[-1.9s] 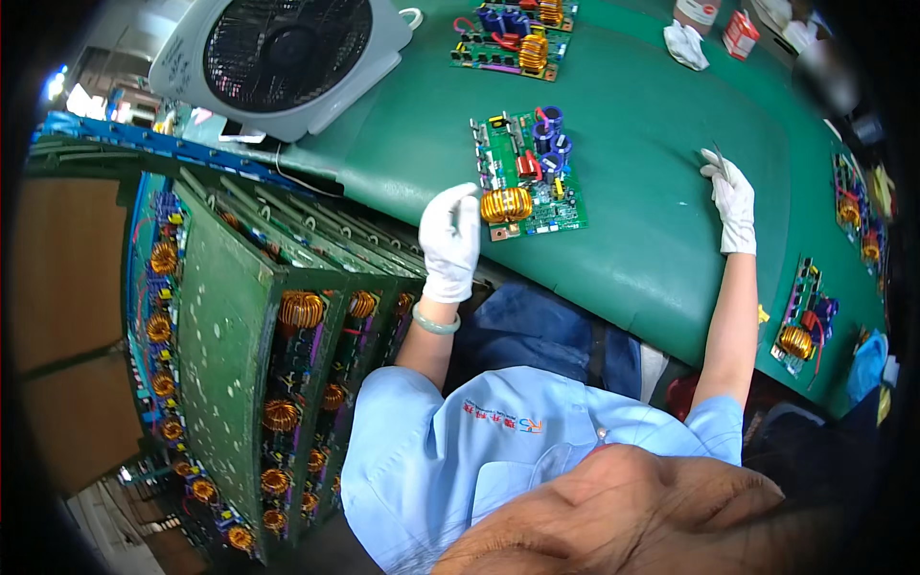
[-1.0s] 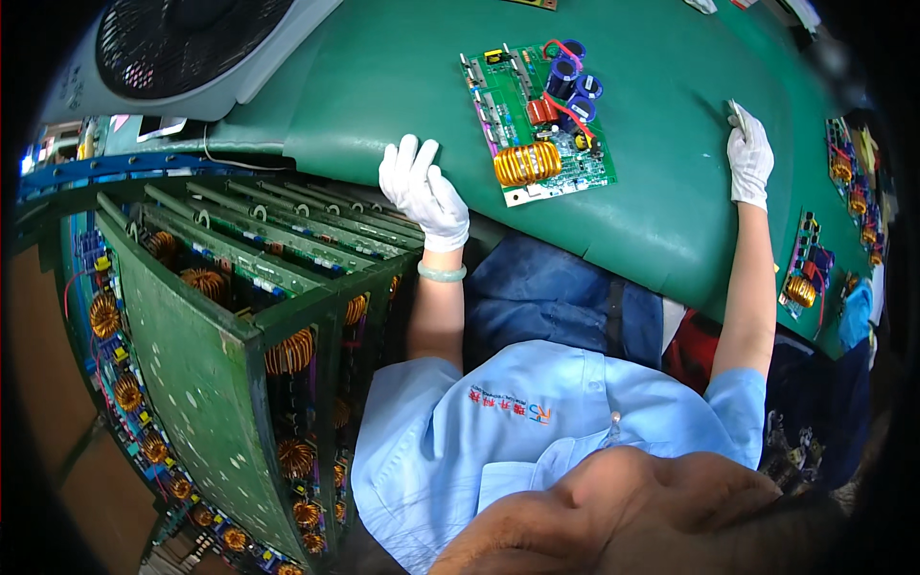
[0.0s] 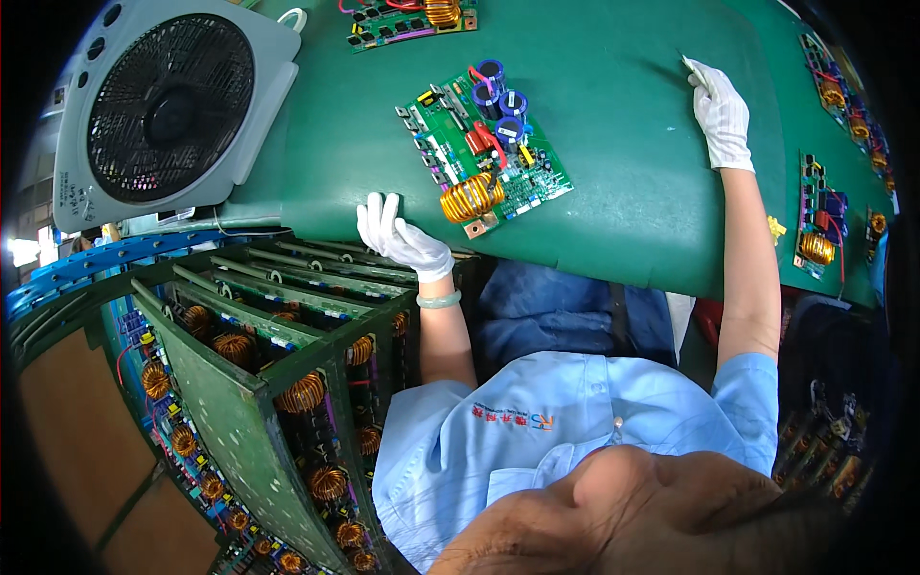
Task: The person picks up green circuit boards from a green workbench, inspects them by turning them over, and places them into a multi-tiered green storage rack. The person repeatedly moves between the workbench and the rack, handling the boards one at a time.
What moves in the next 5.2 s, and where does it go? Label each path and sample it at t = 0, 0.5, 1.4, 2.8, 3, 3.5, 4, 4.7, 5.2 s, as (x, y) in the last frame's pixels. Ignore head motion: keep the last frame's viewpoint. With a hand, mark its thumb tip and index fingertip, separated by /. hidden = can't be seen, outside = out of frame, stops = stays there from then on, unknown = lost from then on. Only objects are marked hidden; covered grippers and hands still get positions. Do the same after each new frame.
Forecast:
green circuit board with copper coil: (483, 151) (486, 145) (559, 156) (615, 149) (621, 156) (618, 155) (621, 142) (617, 140) (613, 150)
thin metal tweezers: (693, 69) (684, 65) (640, 139) (714, 118) (709, 115) (698, 119) stops
left hand: (405, 221)/(393, 197) (472, 213)/(450, 185) (561, 206)/(501, 106) (557, 104)/(573, 78) (575, 145)/(569, 87) (606, 202)/(581, 92) (624, 183)/(581, 86) (622, 170)/(582, 83) (627, 124)/(579, 81)
right hand: (704, 82)/(690, 60) (699, 81)/(688, 61) (615, 182)/(602, 116) (675, 133)/(676, 94) (677, 135)/(673, 101) (673, 141)/(670, 104) (672, 144)/(672, 107) (675, 146)/(674, 116) (670, 143)/(672, 107)

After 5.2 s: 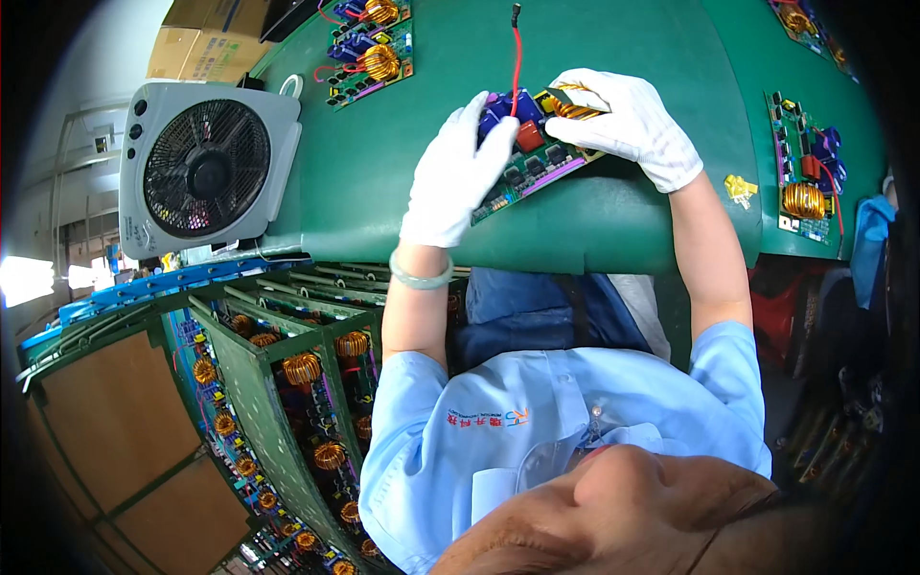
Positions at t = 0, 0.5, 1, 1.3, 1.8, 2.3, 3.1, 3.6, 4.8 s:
green circuit board with copper coil: (528, 151) (541, 121) (518, 80) (505, 89) (506, 97) (201, 456) (288, 515) (288, 517) (253, 553)
thin metal tweezers: (585, 98) (615, 73) (603, 89) (597, 98) hidden hidden hidden hidden hidden
left hand: (513, 126)/(479, 100) (397, 161)/(415, 154) (438, 162)/(446, 153) (516, 133)/(488, 99) (515, 124)/(486, 109) (269, 348)/(226, 367) (280, 478)/(280, 491) (273, 475)/(278, 494) (231, 433)/(200, 445)
right hand: (554, 129)/(564, 94) (571, 94)/(589, 62) (551, 116)/(552, 88) (572, 106)/(563, 95) (600, 55)/(599, 48) (605, 35)/(603, 32) (617, 44)/(615, 41) (620, 43)/(617, 39) (712, 8)/(682, 1)

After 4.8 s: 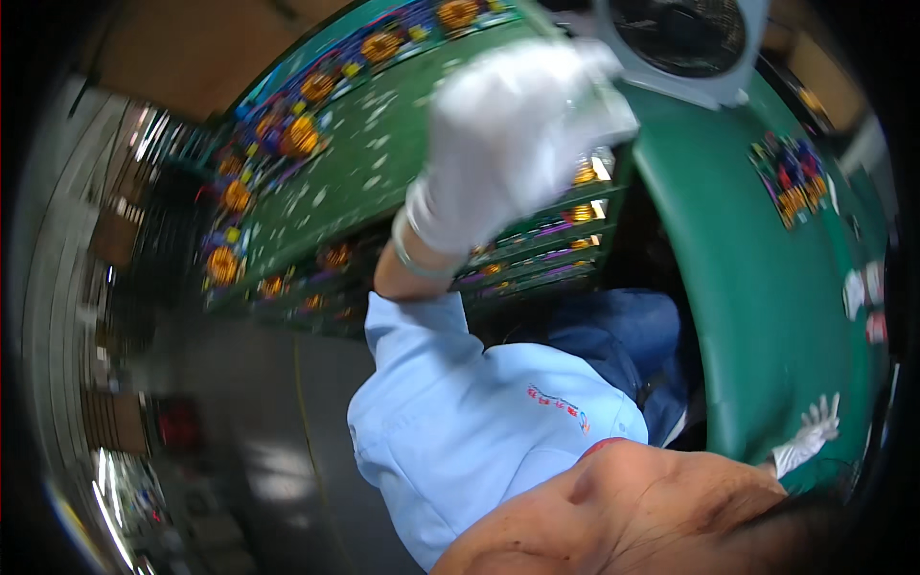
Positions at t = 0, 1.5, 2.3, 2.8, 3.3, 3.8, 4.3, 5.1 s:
green circuit board with copper coil: hidden (783, 441) (750, 346) stops
left hand: (611, 118)/(605, 67) (716, 284)/(716, 280) (718, 277)/(719, 278) unknown
right hand: (837, 414)/(835, 394) (763, 463)/(783, 472) (718, 385)/(758, 372) (749, 427)/(757, 426) (751, 423)/(757, 422) (744, 425)/(753, 422) (731, 428)/(740, 423) (739, 419)/(733, 412)

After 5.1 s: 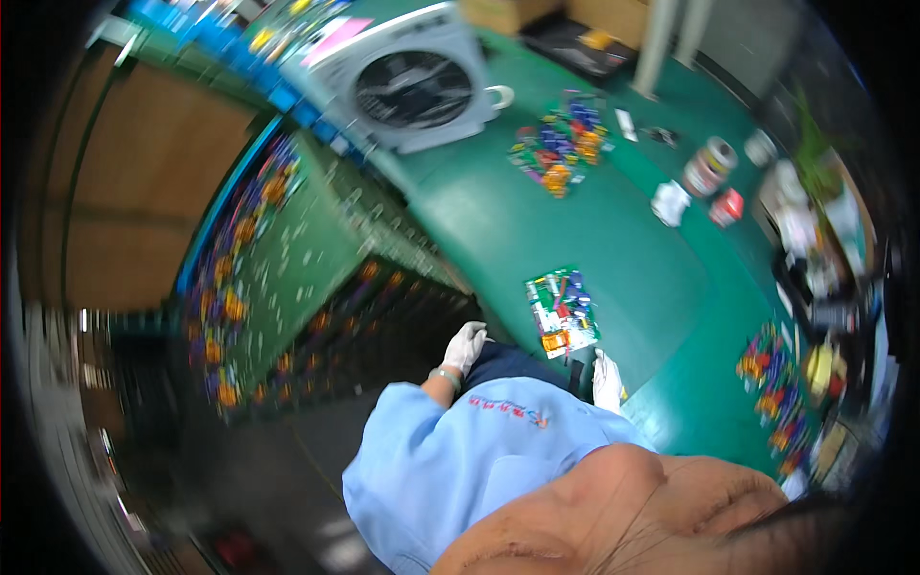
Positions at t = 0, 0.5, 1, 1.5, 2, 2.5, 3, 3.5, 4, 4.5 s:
green circuit board with copper coil: (562, 312) (557, 302) (526, 281) (485, 255) (432, 222) (274, 278) (264, 276) (267, 268) (260, 274) (231, 293)
left hand: (483, 333)/(481, 327) (428, 389)/(427, 389) (383, 428)/(389, 433) (411, 410)/(412, 412) (354, 399)/(353, 402) (256, 352)/(246, 353) (266, 350)/(254, 350) stops
right hand: (600, 359)/(598, 355) (556, 340)/(574, 315) (475, 303)/(481, 271) (473, 295)/(473, 263) (451, 274)/(451, 239) (314, 264)/(295, 249) (296, 261)/(285, 252) (298, 254)/(288, 242) (295, 260)/(277, 241) (260, 284)/(243, 274)

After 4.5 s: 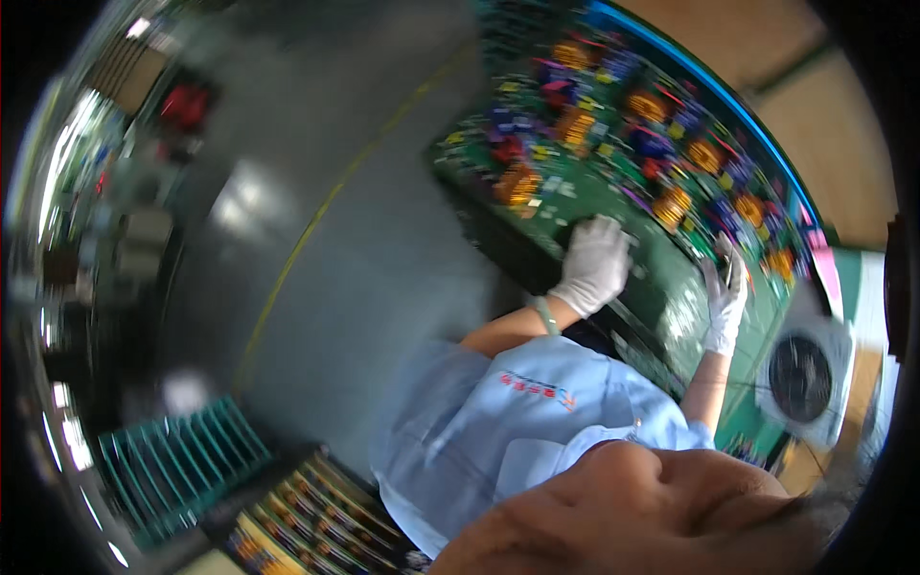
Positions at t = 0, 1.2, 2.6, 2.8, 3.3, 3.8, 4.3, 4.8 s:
right hand: (711, 263)/(728, 240) (657, 202)/(664, 170) (651, 214)/(670, 178) (709, 245)/(725, 227) (725, 273)/(745, 268) (720, 271)/(741, 259) stops

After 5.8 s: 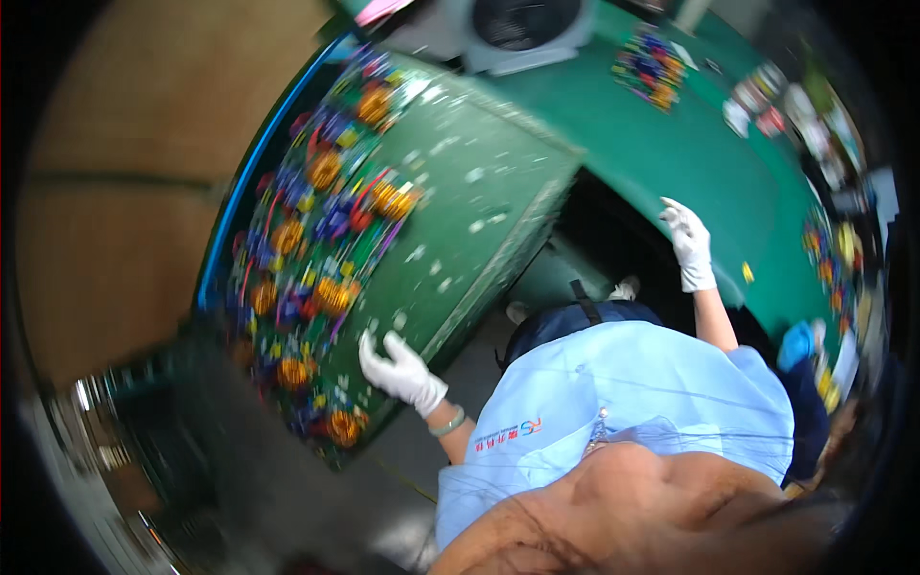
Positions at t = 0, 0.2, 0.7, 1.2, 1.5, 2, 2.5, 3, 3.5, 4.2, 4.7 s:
green circuit board with copper coil: hidden (819, 236) (819, 236) (819, 236) (814, 232) (804, 219) (737, 208) (737, 213) (735, 211) (746, 204) (740, 203)
left hand: (389, 336)/(368, 337) (432, 293)/(412, 287) (643, 198)/(633, 177) (675, 200)/(666, 179) (684, 224)/(673, 202) (692, 245)/(685, 225) (677, 231)/(672, 220) (708, 224)/(709, 216) (694, 201)/(694, 194) (719, 219)/(723, 227) (707, 219)/(711, 221)
right hand: (671, 213)/(666, 201) (697, 234)/(694, 222) (771, 255)/(763, 251) (798, 249)/(802, 251) (795, 241)/(805, 246) (779, 236)/(789, 237) (704, 239)/(706, 214) (722, 208)/(715, 199) (734, 228)/(729, 227) (729, 237)/(726, 236) (724, 242)/(722, 234)

